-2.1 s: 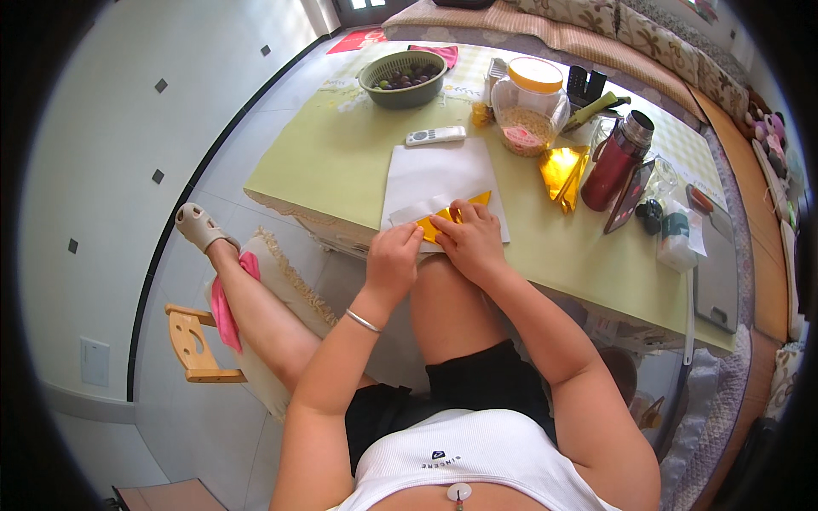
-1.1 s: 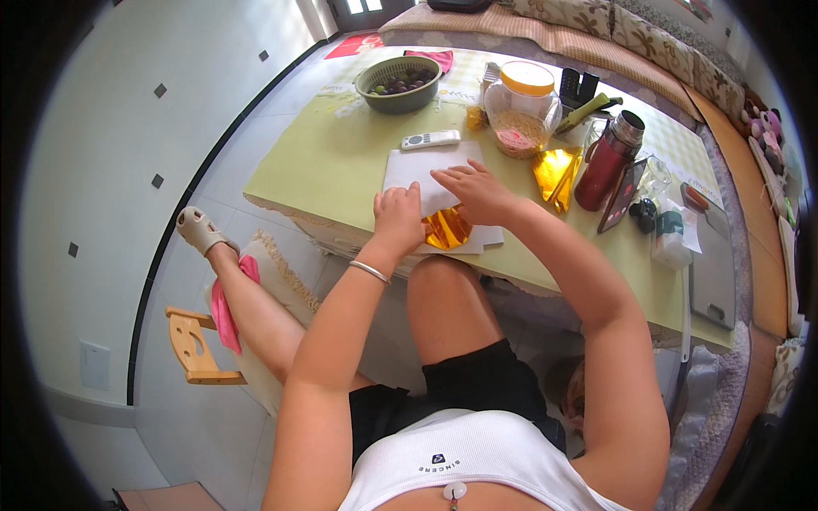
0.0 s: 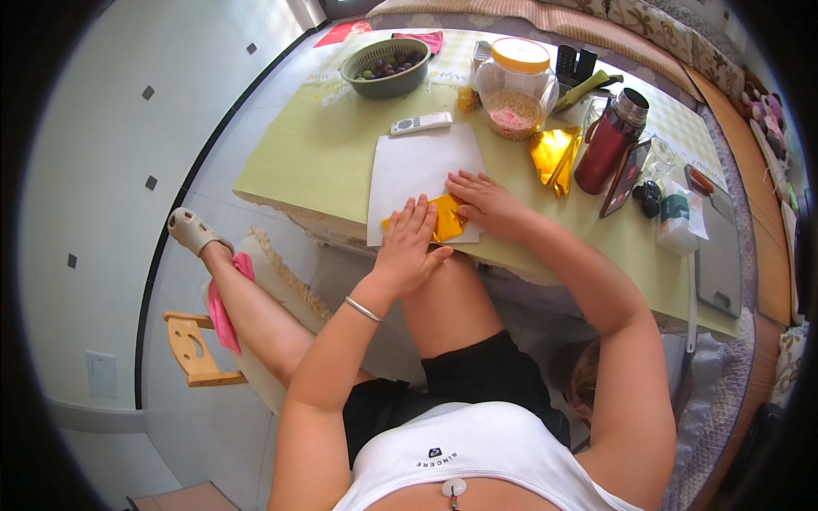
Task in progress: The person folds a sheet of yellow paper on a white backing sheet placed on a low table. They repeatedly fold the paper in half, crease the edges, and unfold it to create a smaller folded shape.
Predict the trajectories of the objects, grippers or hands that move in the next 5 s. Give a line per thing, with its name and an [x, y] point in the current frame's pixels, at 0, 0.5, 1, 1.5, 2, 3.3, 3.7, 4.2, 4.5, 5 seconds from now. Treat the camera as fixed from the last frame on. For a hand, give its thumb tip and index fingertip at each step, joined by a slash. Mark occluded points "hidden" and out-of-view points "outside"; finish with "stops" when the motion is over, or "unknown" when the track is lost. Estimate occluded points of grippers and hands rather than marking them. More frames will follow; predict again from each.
gold foil paper: [440, 218] [437, 211] [437, 211] [439, 216] [437, 213] [416, 218] [387, 275] [365, 300] [376, 298] [371, 304]
left hand: [447, 248]/[430, 204] [464, 265]/[449, 207] [465, 266]/[458, 215] [466, 262]/[441, 204] [444, 251]/[424, 203] [378, 234]/[374, 227] [350, 298]/[339, 288] [337, 325]/[326, 321] [347, 324]/[340, 321] [345, 329]/[339, 325]
right hand: [461, 211]/[449, 182] [463, 215]/[459, 173] [467, 224]/[470, 185] [462, 219]/[455, 189] [459, 234]/[454, 188] [458, 218]/[459, 201] [433, 269]/[444, 233] [407, 292]/[412, 287] [414, 294]/[414, 287] [403, 302]/[401, 301]

